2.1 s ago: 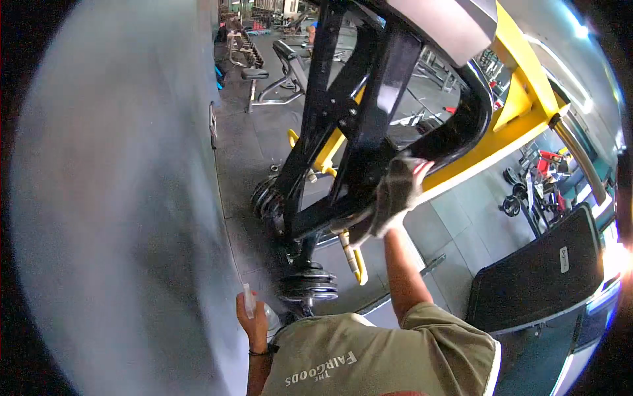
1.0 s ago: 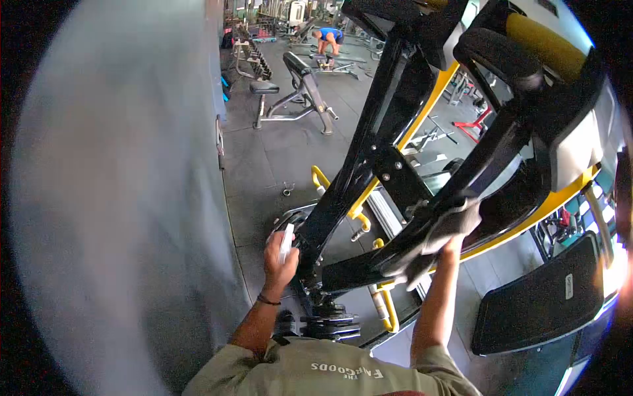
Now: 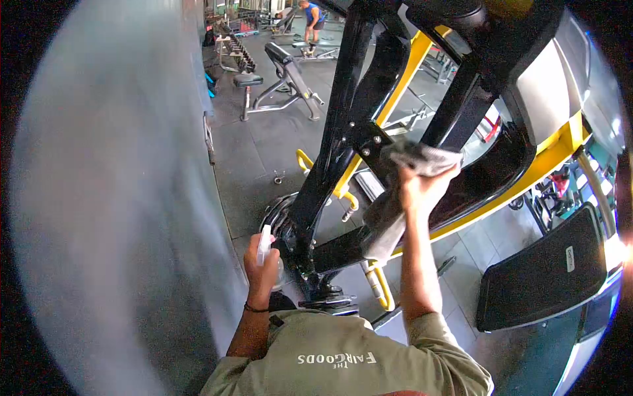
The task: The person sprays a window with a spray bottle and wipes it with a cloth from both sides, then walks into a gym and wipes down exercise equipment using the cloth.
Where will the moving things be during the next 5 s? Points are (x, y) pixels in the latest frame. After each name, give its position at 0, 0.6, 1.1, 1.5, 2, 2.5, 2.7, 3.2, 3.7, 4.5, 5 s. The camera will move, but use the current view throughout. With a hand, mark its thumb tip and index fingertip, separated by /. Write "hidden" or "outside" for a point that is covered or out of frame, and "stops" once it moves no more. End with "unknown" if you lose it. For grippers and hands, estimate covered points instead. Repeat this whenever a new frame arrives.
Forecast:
clear spray bottle with white trigger: (269, 257) (304, 193) (328, 161) (337, 168) (312, 166) (304, 175) (298, 179) (278, 154) (276, 126) (265, 124) (272, 125)
grey cleaning cloth: (408, 183) (415, 208) (415, 177) (441, 113) (373, 228) (402, 179) (374, 170) (386, 125) (316, 119) (348, 62) (357, 164)
left hand: (275, 250)/(271, 238) (310, 187)/(312, 173) (334, 156)/(340, 149) (345, 165)/(352, 160) (318, 164)/(326, 159) (309, 172)/(314, 164) (302, 174)/(308, 166) (282, 149)/(287, 141) (281, 121)/(286, 116) (271, 120)/(276, 115) (277, 121)/(281, 116)
right hand: (404, 163)/(453, 155) (437, 180)/(443, 170) (403, 172)/(445, 179) (436, 108)/(460, 105) (366, 218)/(383, 216) (379, 156)/(397, 145) (362, 152)/(388, 139) (416, 123)/(414, 111) (313, 103)/(334, 93) (344, 71)/(354, 49) (374, 145)/(371, 140)

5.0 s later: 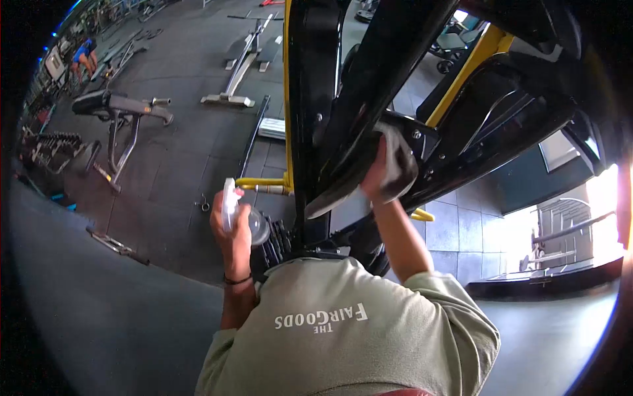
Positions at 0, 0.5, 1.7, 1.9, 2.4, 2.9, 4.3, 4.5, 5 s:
clear spray bottle with white trigger: (244, 218) (255, 236) (198, 166) (172, 154) (163, 155) (180, 165) (174, 122) (180, 120) (188, 133)
grey cleaning cloth: (381, 168) (353, 162) (288, 115) (302, 45) (304, 46) (294, 80) (284, 96) (294, 69) outside
left hand: (244, 206)/(238, 193) (255, 228)/(244, 210) (203, 158)/(203, 147) (177, 146)/(178, 137) (167, 147)/(169, 140) (184, 156)/(184, 147) (180, 119)/(184, 112) (186, 116)/(190, 110) (191, 129)/(195, 123)
right hand: (385, 136)/(363, 127) (342, 161)/(331, 152) (282, 103)/(295, 86) (296, 10)/(316, 9) (289, 18)/(306, 25) (273, 42)/(292, 53) (300, 76)/(314, 72) (303, 60)/(312, 48) outside

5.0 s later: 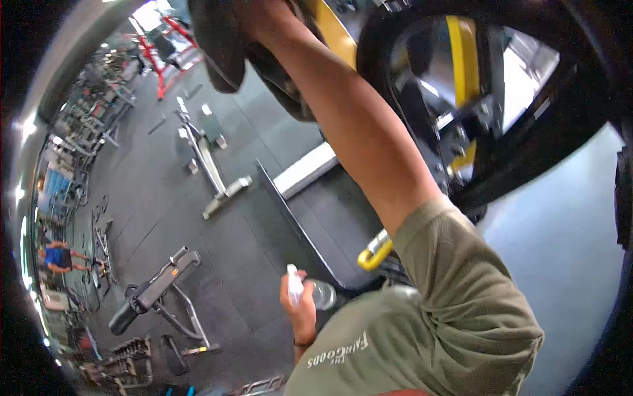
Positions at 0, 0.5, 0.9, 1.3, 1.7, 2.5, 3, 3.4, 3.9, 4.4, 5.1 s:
clear spray bottle with white trigger: (310, 291) (288, 294) (280, 302) (292, 339) (288, 337) (232, 255) (222, 272) (208, 275) (205, 271) (206, 286) (209, 264)
grey cleaning cloth: (247, 49) (369, 174) (371, 164) (381, 232) (403, 224) (284, 82) (220, 13) (195, 24) (110, 108) (128, 97) (137, 98)
left hand: (308, 285)/(303, 275) (288, 287)/(284, 277) (279, 296)/(275, 286) (290, 333)/(281, 322) (284, 329)/(279, 320) (234, 248)/(231, 239) (222, 264)/(217, 255) (205, 268)/(201, 261) (203, 265)/(198, 258) (204, 279)/(199, 273) (206, 259)/(201, 252)
right hand: (230, 24)/outside (347, 155)/(368, 132) (355, 155)/(361, 139) (384, 206)/(379, 201) (408, 205)/(408, 200) (284, 61)/(277, 33) (184, 3)/outside outside unknown

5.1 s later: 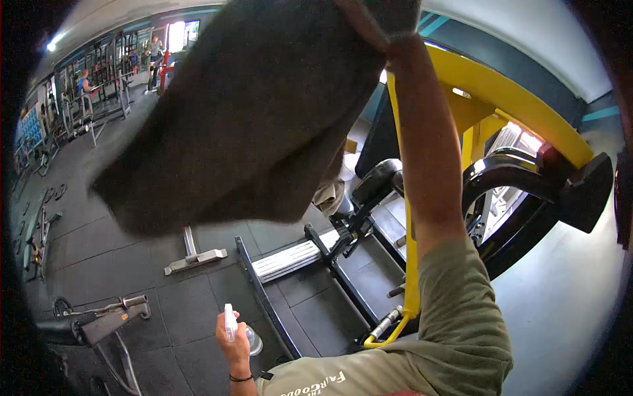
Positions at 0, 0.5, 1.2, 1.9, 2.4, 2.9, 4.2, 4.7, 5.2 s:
clear spray bottle with white trigger: (243, 334) (246, 376) (259, 367) (150, 331) (138, 313) (144, 227) (204, 136) (250, 115) (270, 120)
grey cleaning cloth: (262, 119) (317, 111) (401, 387) (239, 315) (267, 320) (218, 226) (241, 246) (256, 172) (244, 200)
left hand: (240, 326)/(235, 318) (241, 367)/(234, 358) (262, 362)/(256, 352) (151, 322)/(148, 316) (135, 300)/(133, 298) (147, 220)/(147, 218) (209, 137)/(211, 135) (249, 117)/(254, 117) (268, 121)/(271, 123)
right hand: (337, 1)/outside (366, 100)/(363, 86) (375, 384)/(376, 387) (261, 327)/(262, 318) (268, 326)/(273, 327) (225, 240)/(228, 238) (235, 248)/(237, 253) (253, 177)/(256, 183) (242, 191)/(239, 198)

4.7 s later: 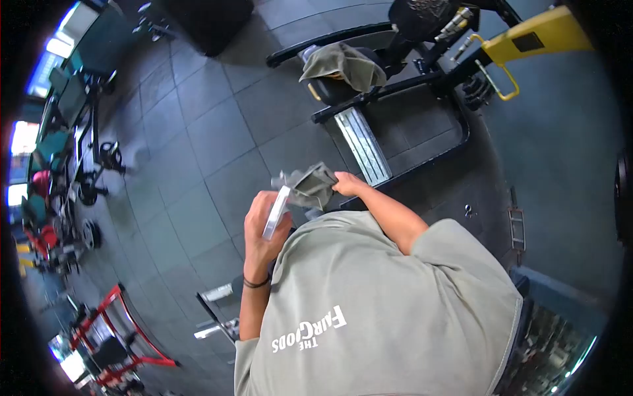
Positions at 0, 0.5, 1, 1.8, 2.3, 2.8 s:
clear spray bottle with white trigger: (277, 218) (256, 156) (280, 161) (276, 148) (267, 149) (254, 143)
grey cleaning cloth: (311, 186) (363, 198) (268, 195) (304, 177) (323, 182) (307, 176)
left hand: (286, 217)/(285, 202) (260, 161)/(271, 152) (285, 163)/(290, 158) (285, 140)/(289, 135) (275, 140)/(277, 131) (257, 134)/(257, 132)
right hand: (332, 189)/(336, 181) (347, 204)/(354, 207) (270, 203)/(275, 202) (315, 176)/(318, 175) (324, 181)/(331, 178) (300, 178)/(305, 179)

